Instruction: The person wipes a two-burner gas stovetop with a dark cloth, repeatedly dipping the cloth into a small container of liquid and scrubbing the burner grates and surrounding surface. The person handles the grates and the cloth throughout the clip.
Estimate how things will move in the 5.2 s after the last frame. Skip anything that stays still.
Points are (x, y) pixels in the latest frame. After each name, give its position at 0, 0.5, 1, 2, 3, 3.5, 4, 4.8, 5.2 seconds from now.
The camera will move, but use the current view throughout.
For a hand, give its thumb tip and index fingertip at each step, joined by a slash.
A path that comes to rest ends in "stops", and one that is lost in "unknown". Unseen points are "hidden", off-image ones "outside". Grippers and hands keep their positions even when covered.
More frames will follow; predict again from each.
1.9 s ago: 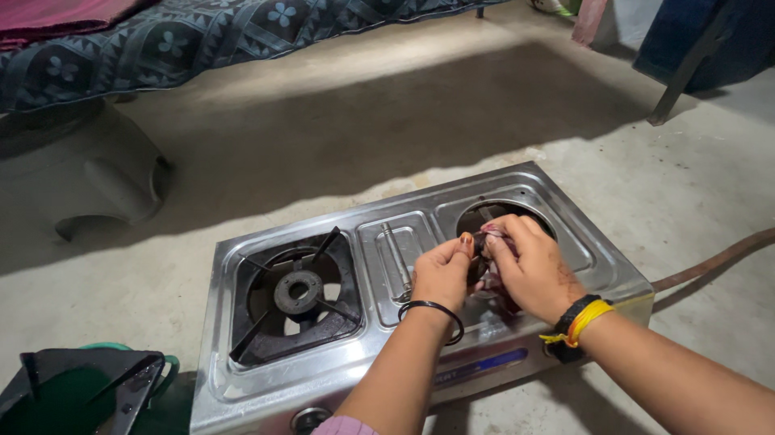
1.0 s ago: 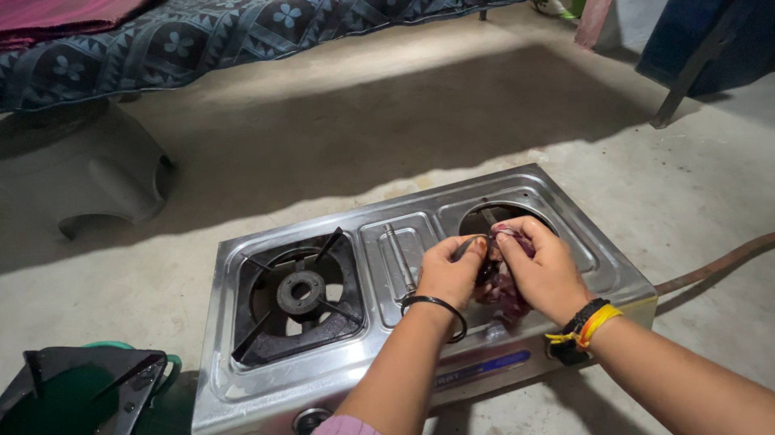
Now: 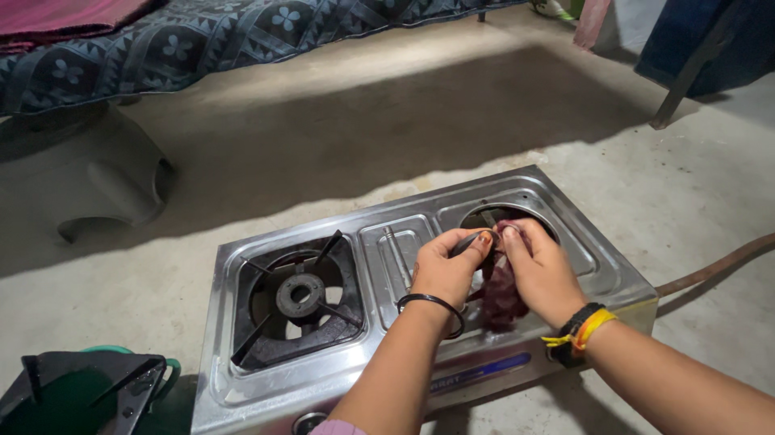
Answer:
left hand: (486, 239)/(488, 238) (490, 247)/(484, 246) (493, 247)/(488, 249) (480, 243)/(477, 240) (484, 221)/(492, 218) (488, 232)/(487, 238) (487, 228)/(489, 228) (476, 235)/(473, 246) (471, 232)/(472, 244)
right hand: (506, 231)/(495, 231) (515, 229)/(497, 235) (503, 231)/(496, 231) (493, 232)/(488, 227) (513, 218)/(501, 220) (505, 222)/(499, 218) (510, 219)/(501, 216) (495, 229)/(488, 228) (490, 233)/(486, 230)

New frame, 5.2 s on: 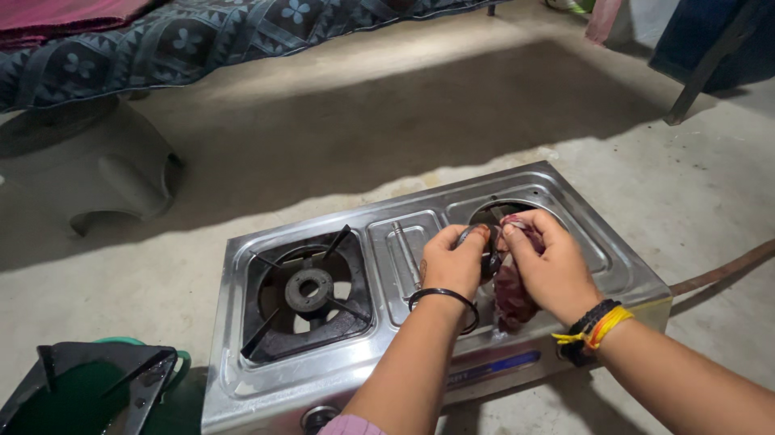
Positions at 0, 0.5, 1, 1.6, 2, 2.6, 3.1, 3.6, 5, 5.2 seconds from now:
maroon patterned cloth: (512, 284) (513, 283) (512, 280) (522, 277) (516, 248) (513, 249) (519, 266) (530, 281) (519, 275) (513, 264)
dark round burner head: (482, 250) (486, 239) (487, 253) (499, 242) (499, 252) (487, 256) (501, 254) (507, 246) (483, 245) (481, 245)
left hand: (485, 226)/(485, 239) (494, 225)/(492, 232) (498, 247)/(496, 249) (500, 237)/(505, 233) (502, 238)/(506, 239) (502, 248)/(501, 252) (507, 240)/(509, 243) (513, 243)/(520, 240) (497, 227)/(501, 241) (493, 224)/(504, 242)
right hand: (505, 227)/(500, 224) (511, 227)/(510, 221) (503, 235)/(504, 224) (517, 222)/(517, 216) (516, 226)/(513, 217) (501, 238)/(496, 229) (509, 224)/(510, 215) (528, 215)/(519, 220) (510, 218)/(506, 218) (505, 219)/(505, 213)

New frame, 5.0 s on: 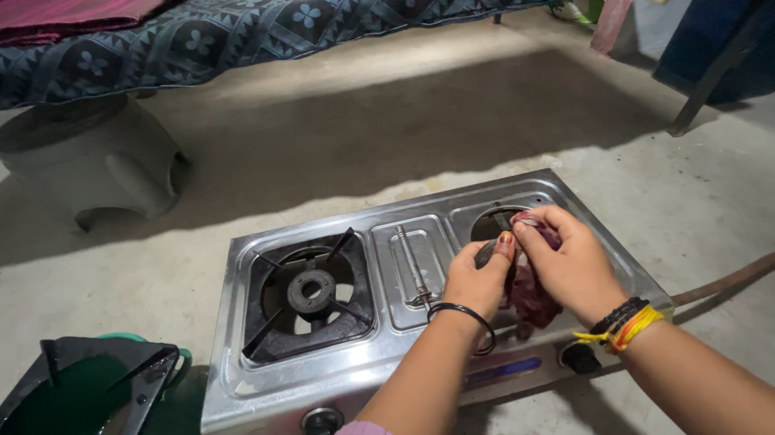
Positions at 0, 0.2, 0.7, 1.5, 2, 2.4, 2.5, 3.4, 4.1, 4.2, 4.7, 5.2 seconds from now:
maroon patterned cloth: (529, 285) (523, 275) (523, 277) (521, 280) (526, 276) (515, 280) (511, 281) (491, 277) (484, 247) (488, 246) (500, 267) (499, 256)
dark round burner head: (493, 255) (491, 254) (493, 255) (492, 245) (502, 230) (490, 233) (485, 233) hidden hidden hidden hidden hidden
left hand: (507, 237)/(511, 251) (504, 234)/(514, 252) (509, 234)/(509, 245) (505, 231)/(503, 240) (499, 214)/(505, 223) (480, 208)/(492, 219) (469, 208)/(483, 227) (469, 224)/(498, 217) (463, 207)/(495, 203) (464, 209)/(493, 198) (475, 201)/(509, 186) (469, 194)/(495, 175)
right hand: (521, 228)/(516, 228) (516, 230)/(516, 223) (520, 230)/(521, 221) (518, 230)/(514, 228) (532, 219)/(528, 217) (518, 234)/(510, 227) (506, 240)/(508, 226) (488, 265)/(484, 235) (481, 257)/(480, 228) (481, 247)/(484, 222) (485, 243)/(493, 232) (485, 217)/(497, 204)

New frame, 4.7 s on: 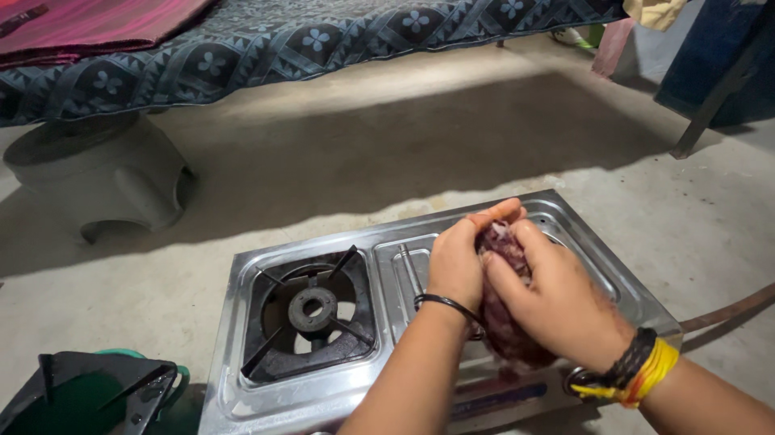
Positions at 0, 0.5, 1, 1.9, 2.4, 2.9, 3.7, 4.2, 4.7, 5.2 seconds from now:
maroon patterned cloth: (505, 288) (504, 276) (473, 271) (501, 319) (462, 280) (472, 270) (435, 238) (448, 231) (525, 285) (508, 318)
dark round burner head: hidden hidden hidden hidden (429, 249) (428, 248) (444, 274) (452, 288) hidden hidden
left hand: (479, 220)/(513, 205) (473, 213)/(499, 194) (453, 210)/(487, 208) (481, 215)/(509, 212) (400, 216)/(422, 244) (426, 205)/(435, 206) (420, 238)/(453, 236) (439, 248)/(467, 239) (435, 278)/(438, 282) (441, 328)/(426, 299)
right hand: (490, 263)/(497, 252) (490, 236)/(501, 223) (459, 255)/(466, 223) (468, 238)/(445, 256) (443, 265)/(443, 232) (460, 223)/(457, 225) (422, 244)/(433, 193) (437, 230)/(446, 205) (509, 261)/(519, 253) (496, 352)/(484, 294)

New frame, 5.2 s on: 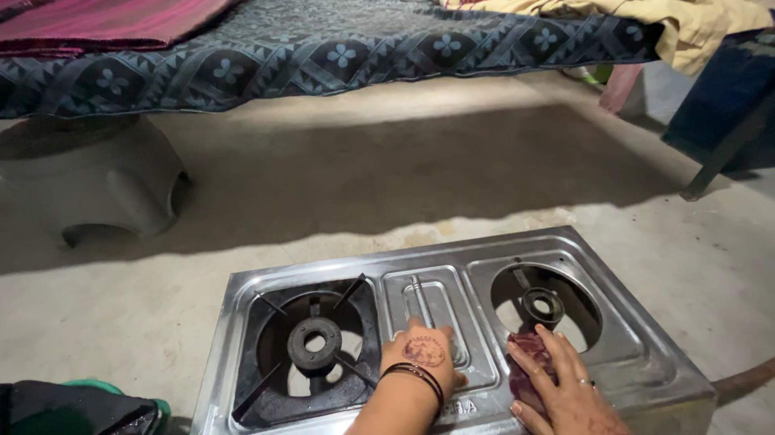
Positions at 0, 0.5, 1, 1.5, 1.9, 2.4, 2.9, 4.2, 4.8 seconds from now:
maroon patterned cloth: (530, 369) (524, 353) (450, 361) (451, 360) (452, 359) (431, 362) (453, 258) (602, 339) (410, 374)
dark round burner head: hidden hidden (404, 282) (381, 273) (383, 280) (351, 274) (348, 284) (342, 290) (400, 300)
steel gas lighter: (423, 308) (435, 307) (402, 255) (383, 245) (385, 249) (354, 243) (359, 245) (358, 261) (416, 269)
left hand: (462, 380)/(444, 342) (448, 361)/(450, 347) (438, 292)/(421, 268) (420, 278)/(406, 258) (423, 283)/(403, 260) (389, 277)/(370, 257) (387, 281)/(372, 258) (387, 280)/(376, 265) (441, 301)/(425, 277)
right hand: (515, 406)/(505, 340) (511, 386)/(505, 327) (445, 396)/(434, 352) (402, 336)/(392, 302) (461, 387)/(437, 360) (424, 393)/(424, 345) (443, 273)/(442, 250) (579, 350)/(594, 319) (402, 376)/(408, 351)

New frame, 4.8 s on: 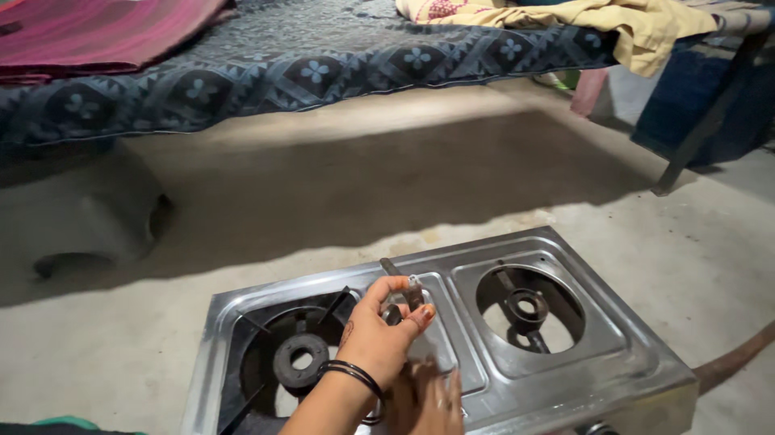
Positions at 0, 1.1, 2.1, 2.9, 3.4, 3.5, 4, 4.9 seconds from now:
maroon patterned cloth: (406, 387) (557, 340) (491, 385) (625, 358) (383, 409) (341, 421) (418, 414) (591, 397)
steel gas lighter: (404, 283) (394, 313) (394, 308) (401, 321) stops
left hand: (430, 313)/(414, 290) (415, 352)/(412, 342) (415, 352)/(407, 339) (380, 350)/(372, 353) (335, 324)/(331, 326) (328, 318)/(325, 322) (325, 309)/(325, 314) (472, 355)/(459, 342)
right hand: (398, 389)/(403, 364) (547, 345)/(555, 317) (472, 421)/(476, 375) (589, 376)/(610, 351) (387, 417)/(381, 412) (370, 424)/(363, 416) outside outside/(574, 401)

